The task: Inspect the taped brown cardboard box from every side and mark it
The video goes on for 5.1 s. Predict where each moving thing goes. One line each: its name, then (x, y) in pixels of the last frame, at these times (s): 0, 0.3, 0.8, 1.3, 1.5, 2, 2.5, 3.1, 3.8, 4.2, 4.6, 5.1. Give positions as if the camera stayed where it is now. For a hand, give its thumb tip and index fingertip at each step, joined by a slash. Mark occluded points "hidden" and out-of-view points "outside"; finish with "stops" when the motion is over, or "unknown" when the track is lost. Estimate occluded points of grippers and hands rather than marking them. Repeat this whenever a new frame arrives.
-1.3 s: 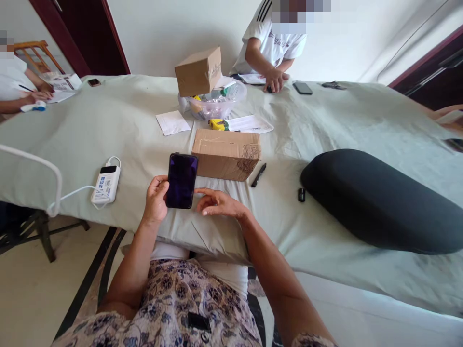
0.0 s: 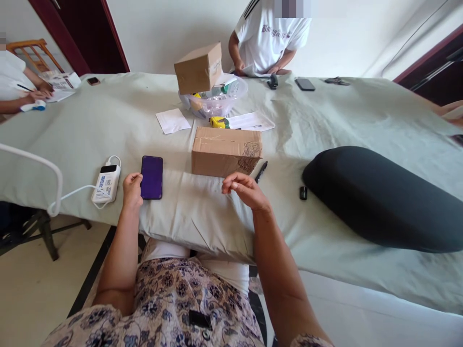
taped brown cardboard box with scribbles: (226, 152) (226, 152) (227, 152) (226, 153) (227, 152) (217, 155) (214, 150) (215, 146) (213, 146) (213, 153) (213, 151) (215, 149)
left hand: (144, 174)/(140, 175) (146, 171)/(140, 169) (205, 159)/(193, 141) (213, 165)/(198, 156) (222, 169)/(200, 160) (201, 154)/(181, 139) (191, 171)/(187, 165) (198, 166)/(183, 159) (197, 162)/(180, 154) (186, 162)/(182, 158) (185, 171)/(186, 166) (189, 168)/(186, 163)
right hand: (230, 184)/(223, 184) (285, 162)/(269, 167) (259, 160)/(256, 157) (248, 166)/(252, 165) (232, 167)/(251, 161) (242, 164)/(245, 163) (231, 175)/(240, 163) (230, 170)/(240, 164) (237, 167)/(243, 161) (243, 165)/(244, 163) (234, 177)/(237, 168) (238, 175)/(239, 167)

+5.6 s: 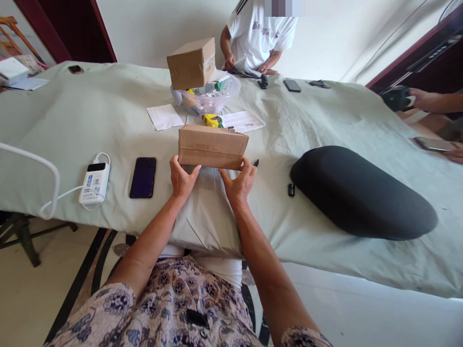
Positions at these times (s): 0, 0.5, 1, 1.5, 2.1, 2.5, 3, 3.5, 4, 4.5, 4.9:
taped brown cardboard box with scribbles: (212, 147) (209, 147) (211, 146) (210, 151) (206, 151) (208, 151) (206, 147) (205, 149) (204, 149) (205, 148) (201, 146)
left hand: (198, 166)/(178, 155) (197, 163)/(174, 151) (188, 159)/(175, 147) (176, 160)/(172, 151) (187, 157)/(173, 151) (200, 163)/(179, 147) (196, 162)/(180, 146) (191, 162)/(181, 145) (185, 158)/(185, 147) (177, 154)/(191, 150) (172, 153)/(189, 148)
right hand: (221, 168)/(241, 158) (226, 167)/(237, 157) (242, 166)/(242, 161) (238, 167)/(248, 156) (222, 170)/(226, 171) (204, 179)/(206, 178) (199, 182)/(201, 175) (236, 162)/(237, 161) (235, 164)/(231, 161) (231, 165)/(232, 153) (199, 183)/(207, 160)

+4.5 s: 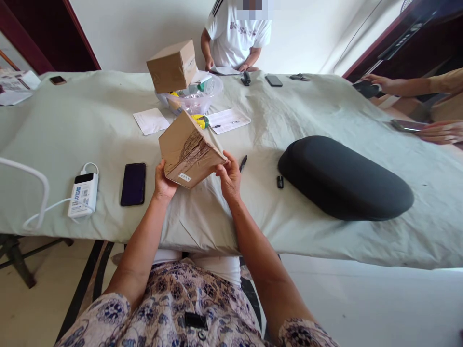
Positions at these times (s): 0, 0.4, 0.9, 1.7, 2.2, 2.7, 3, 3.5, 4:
taped brown cardboard box with scribbles: (191, 150) (187, 148) (194, 153) (204, 165) (198, 154) (204, 151) (205, 152) (193, 147) (199, 143)
left hand: (164, 158)/(178, 154) (159, 158)/(176, 152) (164, 158)/(179, 155) (170, 159)/(187, 159) (152, 156)/(172, 149) (165, 160)/(165, 146) (176, 175)/(172, 147) (164, 159)/(164, 148) (182, 163)/(173, 153)
right hand: (218, 165)/(219, 153) (189, 185)/(196, 161) (214, 176)/(220, 149) (250, 155)/(239, 158) (244, 154)/(240, 165) (251, 154)/(247, 164) (252, 154)/(248, 164) (222, 159)/(225, 164) (208, 167)/(226, 160)

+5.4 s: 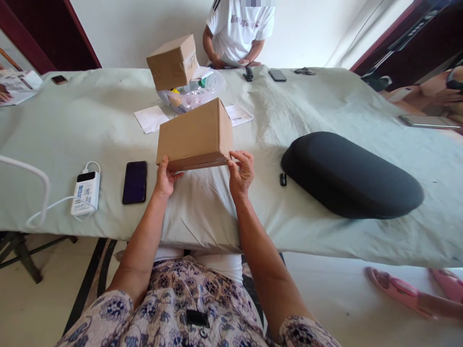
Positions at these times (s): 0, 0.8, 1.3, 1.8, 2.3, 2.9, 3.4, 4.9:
taped brown cardboard box with scribbles: (195, 137) (202, 141) (198, 143) (196, 144) (198, 148) (197, 147) (198, 139) (196, 149)
left hand: (165, 156)/(171, 155) (188, 163)/(179, 158) (192, 164)/(164, 150) (171, 157)/(160, 148) (171, 158)/(168, 158) (174, 164)/(169, 166) (176, 160)/(167, 155) (178, 170)/(165, 158)
right hand: (229, 159)/(228, 154) (216, 162)/(235, 149) (216, 162)/(234, 147) (232, 158)/(228, 159) (228, 158)/(227, 159) (220, 171)/(220, 172) (226, 161)/(232, 163) (217, 175)/(221, 173)

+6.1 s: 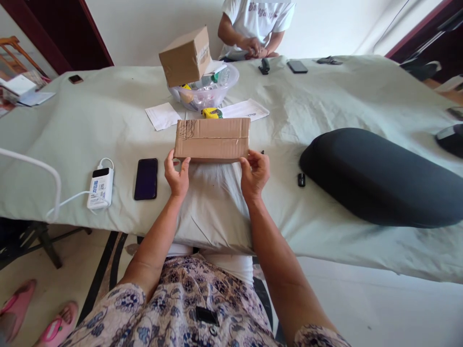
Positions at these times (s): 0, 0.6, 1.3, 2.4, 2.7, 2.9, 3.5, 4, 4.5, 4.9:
taped brown cardboard box with scribbles: (212, 141) (213, 147) (211, 145) (210, 144) (211, 143) (213, 148) (213, 155) stops
left hand: (187, 157)/(172, 149) (178, 160)/(177, 154) (189, 166)/(175, 155) (203, 167)/(173, 150) (193, 160)/(173, 150) (182, 160)/(177, 151) (180, 159)/(181, 155) (182, 163)/(178, 153) (156, 127)/(151, 108) (166, 169)/(159, 150)
right hand: (242, 157)/(246, 153) (243, 156)/(244, 154) (230, 169)/(235, 168) (219, 168)/(236, 162) (238, 158)/(239, 161) (249, 155)/(246, 161) (249, 154)/(247, 162) (249, 157)/(244, 158) (267, 128)/(273, 115) (262, 161)/(258, 157)

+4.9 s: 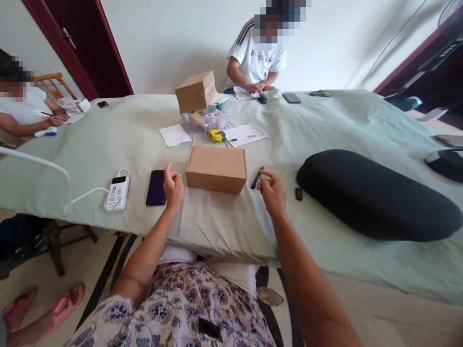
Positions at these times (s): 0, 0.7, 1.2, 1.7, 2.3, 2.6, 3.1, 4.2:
left hand: (177, 177)/(172, 162) (182, 191)/(186, 184) (182, 191)/(187, 185) (185, 191)/(188, 187) (190, 189)/(188, 180) (194, 186)/(187, 173) (198, 192)/(189, 178) (192, 190)/(191, 193)
right hand: (260, 174)/(258, 171) (251, 189)/(250, 186) (259, 189)/(258, 187) (241, 195)/(239, 194) (244, 191)/(246, 196) (250, 190)/(256, 187) (234, 191)/(242, 187) (235, 194)/(241, 186)

